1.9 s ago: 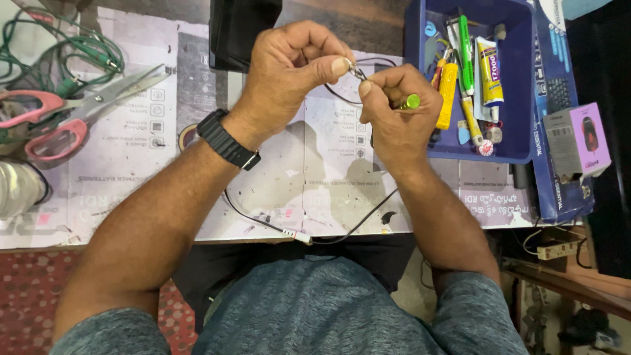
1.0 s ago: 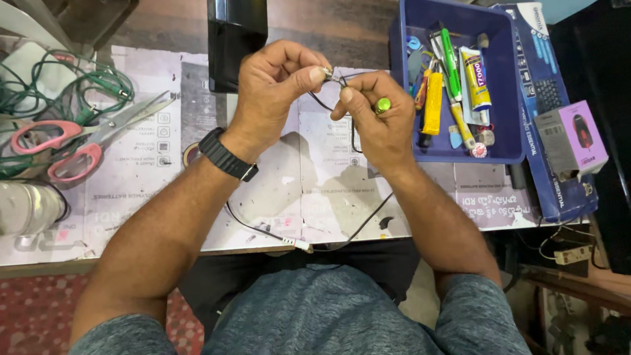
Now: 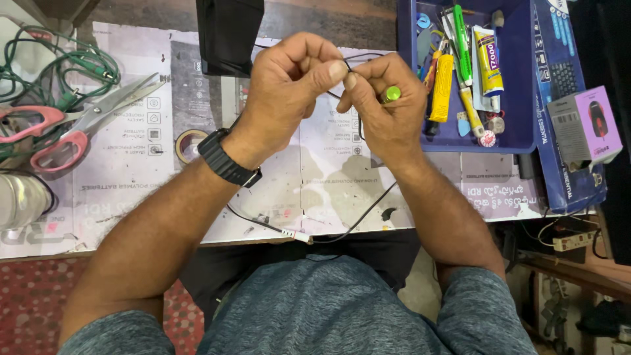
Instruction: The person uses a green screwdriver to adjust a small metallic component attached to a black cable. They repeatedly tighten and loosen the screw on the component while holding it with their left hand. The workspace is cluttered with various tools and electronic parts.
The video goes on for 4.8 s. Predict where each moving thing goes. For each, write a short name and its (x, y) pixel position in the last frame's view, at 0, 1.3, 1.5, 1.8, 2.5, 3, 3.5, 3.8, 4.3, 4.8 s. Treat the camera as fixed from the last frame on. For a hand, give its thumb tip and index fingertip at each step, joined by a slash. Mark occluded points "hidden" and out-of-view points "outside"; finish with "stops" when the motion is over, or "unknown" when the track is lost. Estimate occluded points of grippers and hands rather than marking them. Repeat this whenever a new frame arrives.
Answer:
green screwdriver: (390, 95) (408, 86) (399, 91) (391, 91) (400, 85) (391, 92) (395, 86) (398, 84) (397, 86) (392, 87)
thin black cable with white plug: (386, 192) (395, 195) (397, 194) (394, 196) (393, 200) (396, 197) (399, 197) stops
left hand: (336, 66)/(335, 68) (321, 50)/(319, 59) (341, 76)/(335, 67) (340, 72)/(334, 79) (325, 66)/(324, 73) (347, 92)/(340, 85) (309, 40)/(306, 60) (343, 95)/(343, 67) (338, 74)/(322, 76) (327, 88)/(332, 81)
right hand: (351, 77)/(355, 81) (365, 76)/(370, 81) (358, 80)/(363, 85) (348, 80)/(348, 71) (358, 84)/(359, 86) (344, 96)/(347, 99) (351, 97)/(353, 100) (358, 97)/(356, 101) (353, 102)/(353, 103) (350, 102)/(353, 105)

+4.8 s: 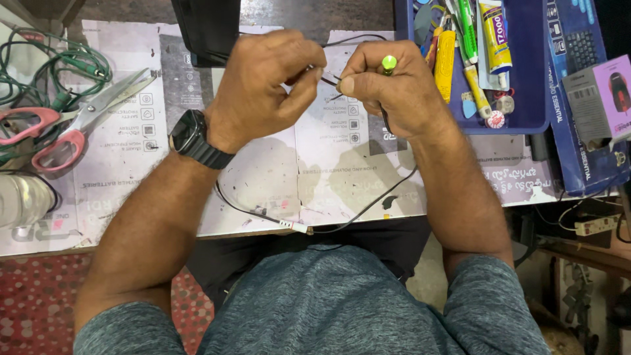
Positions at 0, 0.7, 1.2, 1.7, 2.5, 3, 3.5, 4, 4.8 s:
green screwdriver: (387, 65) (383, 67) (378, 71) (369, 74) (374, 74) (368, 77) (378, 66) stops
left hand: (318, 70)/(321, 63) (315, 80)/(321, 71) (314, 76)/(314, 75) (317, 73)/(311, 73) (313, 68)/(312, 79) (312, 73)/(307, 82) (308, 46)/(306, 56) (326, 71)/(327, 73) (327, 71)/(329, 72)
right hand: (344, 84)/(347, 87) (340, 89)/(342, 88) (331, 87)/(333, 84) (326, 83)/(329, 85) (327, 82)/(331, 83) (326, 84)/(330, 83) (328, 74)/(330, 75) (334, 83)/(337, 83) (338, 75)/(340, 82)

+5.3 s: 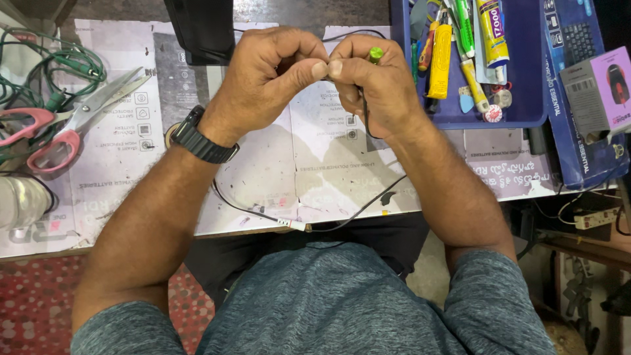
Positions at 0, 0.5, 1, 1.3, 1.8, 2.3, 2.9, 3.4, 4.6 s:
green screwdriver: (375, 55) (367, 67) (370, 65) (372, 64) (372, 62) (371, 62) (370, 62) (369, 61) (315, 103)
thin black cable with white plug: (395, 183) (395, 185) (395, 184) (395, 183) (395, 183) (395, 184) (395, 183) (394, 182) (371, 188)
left hand: (325, 68)/(324, 65) (312, 64)/(309, 71) (307, 62)/(313, 59) (318, 64)/(322, 60) (325, 66)/(320, 66) (328, 69)/(321, 66) (324, 61)/(315, 64) (318, 49)/(305, 57) (237, 22)/(297, 32)
right hand: (336, 64)/(338, 75) (324, 70)/(331, 77) (326, 69)/(330, 75) (328, 70)/(331, 74) (330, 72)/(333, 78) (328, 71)/(333, 77) (329, 70)/(330, 76) (326, 66)/(328, 74) (287, 93)/(291, 82)

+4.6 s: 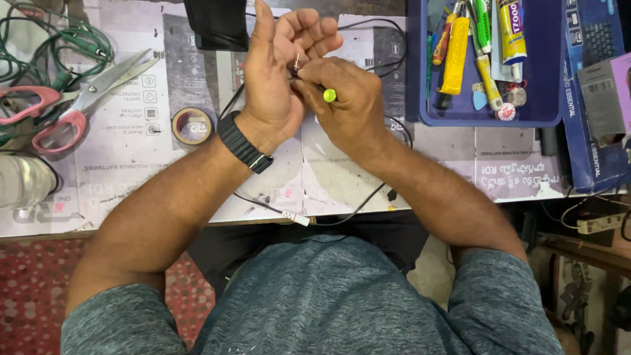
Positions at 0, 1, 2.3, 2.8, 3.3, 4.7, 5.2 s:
green screwdriver: (329, 96) (405, 38) (403, 58) (407, 48) stops
small metal connector plug: (296, 65) (341, 46) (326, 12) (335, 28) (337, 32) (334, 35) (338, 42)
thin black cable with white plug: (383, 185) (406, 170) stops
left hand: (253, 7)/(314, 21) (337, 36)/(345, 30) (309, 1)/(316, 2) (320, 15)/(326, 10) (325, 21)/(331, 16) (323, 18)/(328, 21) (330, 25)/(333, 25)
right hand: (300, 83)/(306, 73) (344, 56)/(356, 51) (356, 47)/(359, 54) (361, 53)/(362, 59) (360, 56)/(361, 63) stops

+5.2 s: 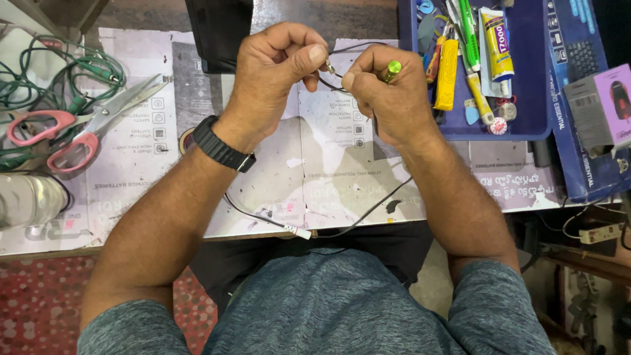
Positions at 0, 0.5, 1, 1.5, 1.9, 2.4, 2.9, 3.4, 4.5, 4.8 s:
thin black cable with white plug: (399, 187) (401, 187) (401, 188) (399, 189) (396, 188) (391, 185) (380, 176) stops

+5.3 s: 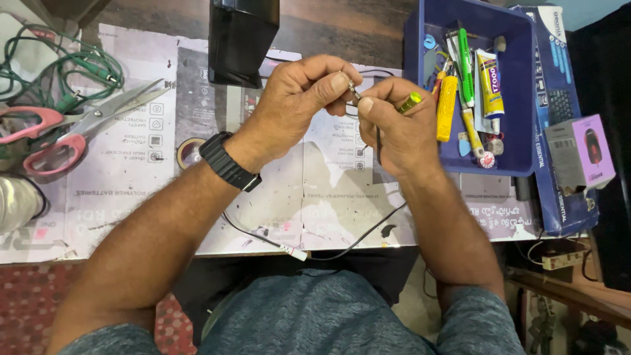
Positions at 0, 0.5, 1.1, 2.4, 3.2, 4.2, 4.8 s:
green screwdriver: (409, 103) (404, 101) (402, 101) (422, 92) (414, 92) (378, 94) (373, 94)
small metal connector plug: (353, 91) (347, 84) (345, 86) (346, 96) (344, 94) (334, 98) (329, 99)
thin black cable with white plug: (394, 212) (393, 218) (396, 220) (402, 210) (403, 212) (401, 227) (402, 223)
left hand: (343, 79)/(358, 82) (344, 77)/(356, 92) (344, 76)/(353, 90) (345, 88)/(349, 103) (344, 87)/(351, 101) (334, 93)/(334, 109) (330, 94)/(335, 104)
right hand: (367, 102)/(367, 104) (362, 97)/(363, 101) (361, 97)/(372, 96) (421, 95)/(480, 66) (413, 95)/(466, 76) (379, 89)/(397, 65) (379, 85)/(395, 63)

